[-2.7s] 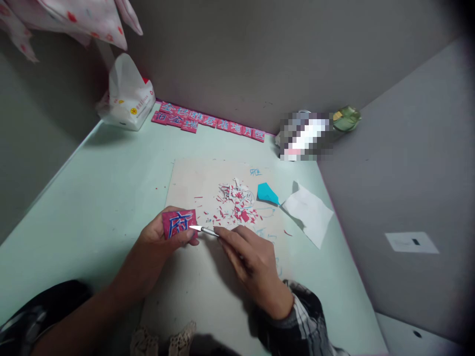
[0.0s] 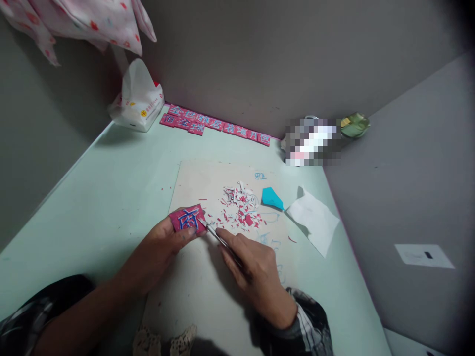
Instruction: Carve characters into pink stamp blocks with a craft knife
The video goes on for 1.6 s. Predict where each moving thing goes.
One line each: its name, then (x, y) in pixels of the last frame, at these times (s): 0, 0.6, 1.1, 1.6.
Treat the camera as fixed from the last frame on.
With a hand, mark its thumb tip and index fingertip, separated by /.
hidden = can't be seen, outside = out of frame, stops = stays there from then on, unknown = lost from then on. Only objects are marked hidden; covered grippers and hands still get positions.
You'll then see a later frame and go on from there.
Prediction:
silver craft knife: (220, 240) (232, 230) (227, 235) (216, 235)
left hand: (198, 225)/(200, 213) (200, 229)/(196, 216) (204, 230)/(196, 215) (198, 225)/(189, 219)
right hand: (226, 247)/(216, 231) (233, 241)/(225, 223) (231, 244)/(223, 227) (227, 249)/(216, 235)

